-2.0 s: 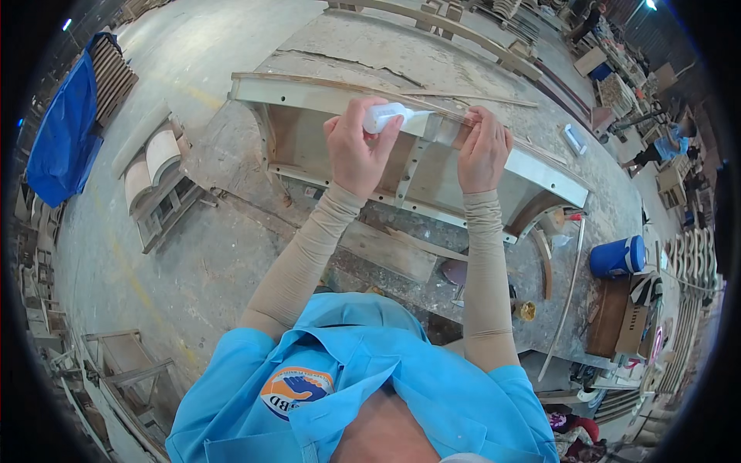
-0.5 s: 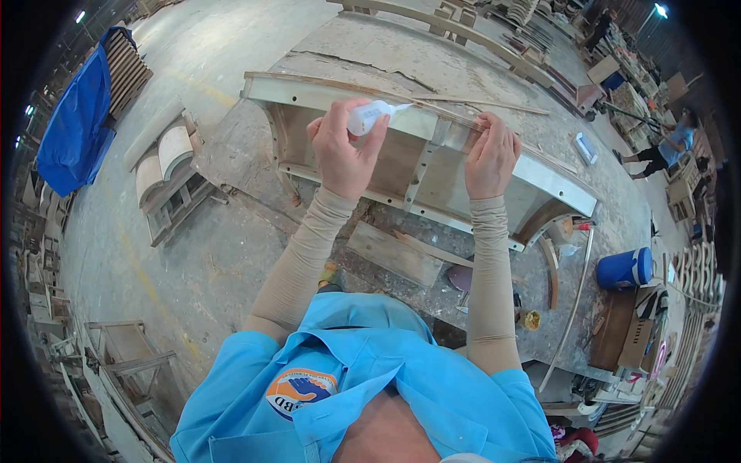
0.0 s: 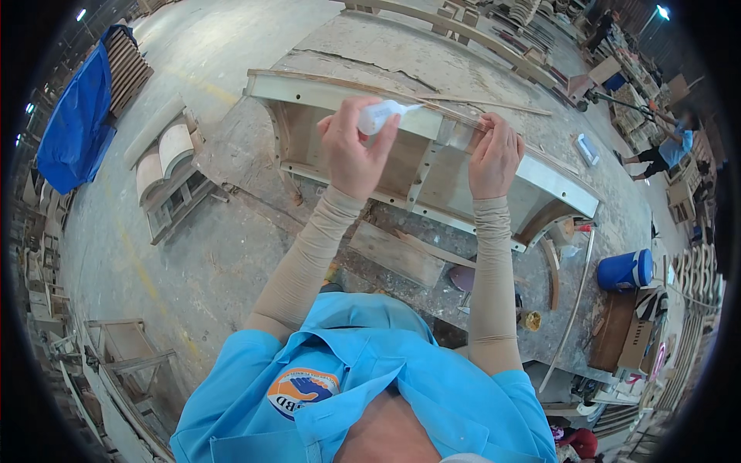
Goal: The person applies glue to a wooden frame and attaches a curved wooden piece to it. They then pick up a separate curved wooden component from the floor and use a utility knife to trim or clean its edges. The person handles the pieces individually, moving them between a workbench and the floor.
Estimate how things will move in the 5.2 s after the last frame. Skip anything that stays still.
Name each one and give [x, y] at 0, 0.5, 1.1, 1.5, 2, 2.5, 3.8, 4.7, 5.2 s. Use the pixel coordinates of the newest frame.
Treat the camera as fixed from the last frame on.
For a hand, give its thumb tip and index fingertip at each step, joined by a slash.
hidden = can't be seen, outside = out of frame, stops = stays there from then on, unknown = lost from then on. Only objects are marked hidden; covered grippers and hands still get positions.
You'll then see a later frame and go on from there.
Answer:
small white glue bottle: [380, 116] [390, 116] [378, 116] [366, 115] [320, 110] [214, 118] [246, 148] [245, 148] [264, 150]
long curved wooden frame panel: [428, 155] [427, 155] [427, 152] [427, 152] [433, 151] [434, 155] [433, 150] [437, 147] [445, 158]
left hand: [398, 119]/[379, 104] [408, 121]/[389, 106] [392, 118]/[373, 105] [381, 117]/[362, 103] [331, 106]/[315, 99] [209, 119]/[209, 120] [255, 150]/[246, 140] [247, 147]/[230, 136] [362, 122]/[397, 86]
right hand: [492, 129]/[487, 117] [490, 131]/[487, 117] [490, 128]/[486, 116] [490, 129]/[486, 116] [489, 133]/[487, 118] [488, 135]/[484, 124] [482, 133]/[481, 126] [479, 126]/[478, 122] [480, 140]/[481, 135]

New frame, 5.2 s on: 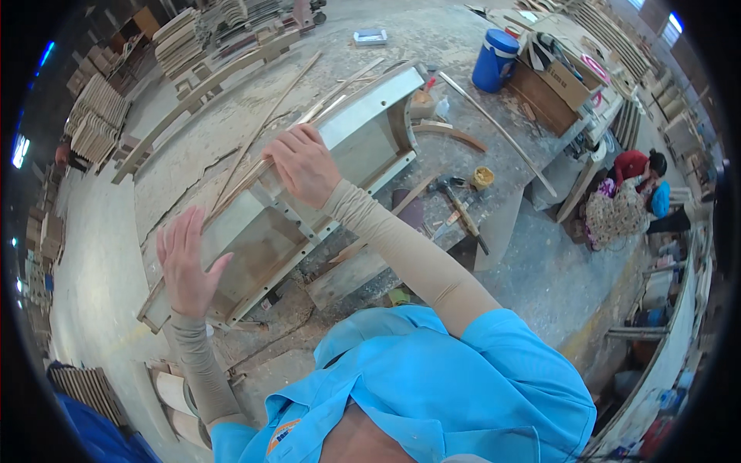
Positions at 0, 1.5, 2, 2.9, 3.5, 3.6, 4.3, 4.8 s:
long curved wooden frame panel: [278, 203] [305, 214] [439, 259] [590, 392] [622, 351] [633, 348] [666, 303] [688, 290]
left hand: [215, 255]/[197, 212] [242, 287]/[236, 242] [327, 378]/[295, 364] [601, 389]/[619, 388] [628, 341]/[637, 337] [637, 336]/[647, 331] [635, 286]/[625, 289] [669, 275]/[662, 280]
right hand: [278, 160]/[274, 158] [297, 201]/[282, 199] [386, 228]/[366, 214] [584, 377]/[586, 367] [616, 352]/[615, 343] [631, 346]/[630, 337] [688, 313]/[684, 306] [701, 293]/[698, 289]

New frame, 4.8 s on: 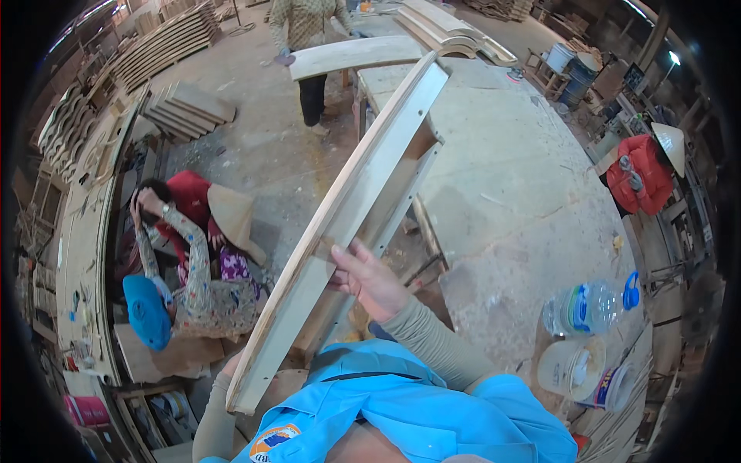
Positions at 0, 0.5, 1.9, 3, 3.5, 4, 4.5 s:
long curved wooden frame panel: [338, 237] [424, 93] [493, 129] [482, 169] [479, 157] [479, 163] [501, 158]
left hand: [256, 345]/[270, 349] [298, 177]/[305, 194] [412, 117]/[411, 127] [419, 158]/[423, 153] [402, 145]/[402, 142] [404, 141]/[402, 157] [430, 126]/[433, 134]
right hand: [337, 248]/[326, 238] [433, 74]/[422, 79] [526, 125]/[524, 128] [523, 196]/[518, 197] [521, 214]/[528, 227] [437, 240]/[431, 235] [457, 213]/[451, 217]

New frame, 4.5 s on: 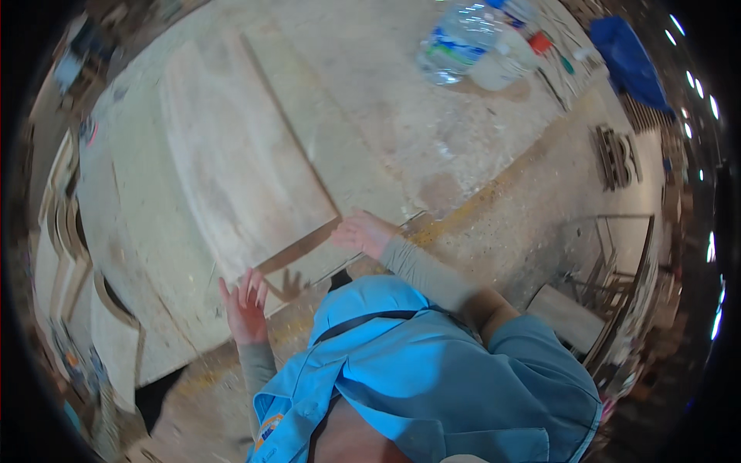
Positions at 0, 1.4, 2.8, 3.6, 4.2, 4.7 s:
left hand: [235, 287]/[235, 272] [610, 193]/[606, 197] [609, 205]/[608, 208] [615, 232]/[613, 234] [625, 223]/[622, 227] [626, 223]/[623, 226]
right hand: [350, 214]/[344, 216] [517, 317]/[513, 320] [563, 276]/[558, 279] [576, 297]/[571, 302] [589, 327]/[589, 333] [589, 326]/[590, 331]

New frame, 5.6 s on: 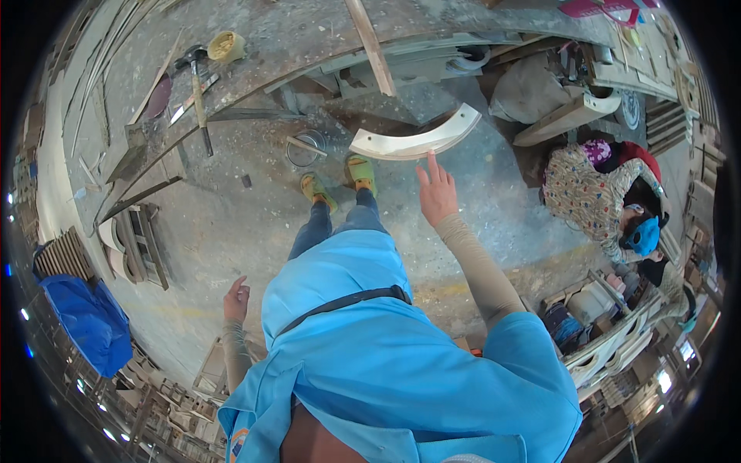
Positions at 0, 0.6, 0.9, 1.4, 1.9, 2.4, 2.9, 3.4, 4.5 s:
curved wooden panel with white end: [411, 130] [416, 157] [418, 153] [417, 183] [419, 194] [420, 195] [423, 197] [423, 196] [422, 169]
left hand: [244, 288]/[244, 276] [243, 268]/[242, 257] [246, 273]/[246, 260] [254, 285]/[255, 270] [253, 269]/[255, 254] [255, 274]/[257, 259] [254, 275]/[256, 259] [255, 273]/[256, 259] [271, 220]/[280, 204]
right hand: [428, 186]/[422, 168] [430, 214]/[424, 187] [419, 183]/[408, 159] [418, 231]/[414, 222] [417, 248]/[413, 241] [420, 255]/[414, 242] [421, 257]/[419, 240] [421, 256]/[418, 238] [409, 205]/[416, 183]

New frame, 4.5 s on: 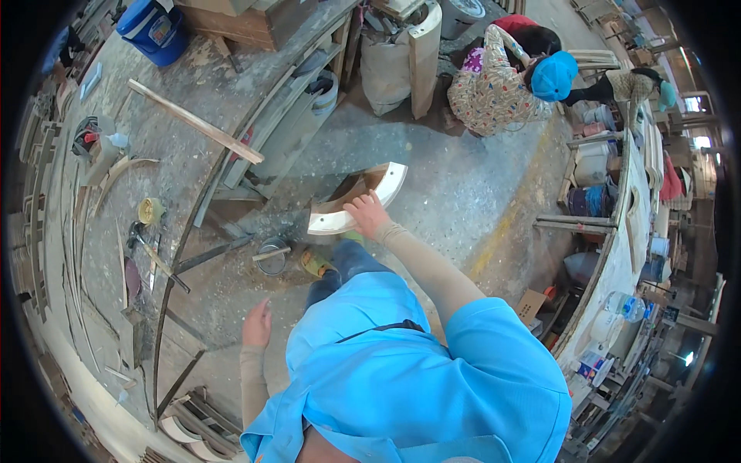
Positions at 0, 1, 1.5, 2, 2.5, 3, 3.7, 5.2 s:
curved wooden panel with white end: [354, 197] [333, 184] [335, 180] [328, 182] [351, 162] [351, 170] [344, 176] [337, 181]
left hand: [270, 316]/[268, 300] [326, 231]/[316, 198] [326, 229]/[315, 194] [324, 224]/[316, 188] [328, 221]/[322, 187] [331, 218]/[327, 184] [334, 214]/[330, 183] [338, 222]/[328, 196]
right hand: [358, 226]/[348, 207] [487, 76]/[486, 64] [458, 100]/[455, 90] [401, 125]/[389, 98] [370, 164]/[348, 147] [378, 182]/[358, 167] [438, 197]/[435, 194] [460, 182]/[455, 177]

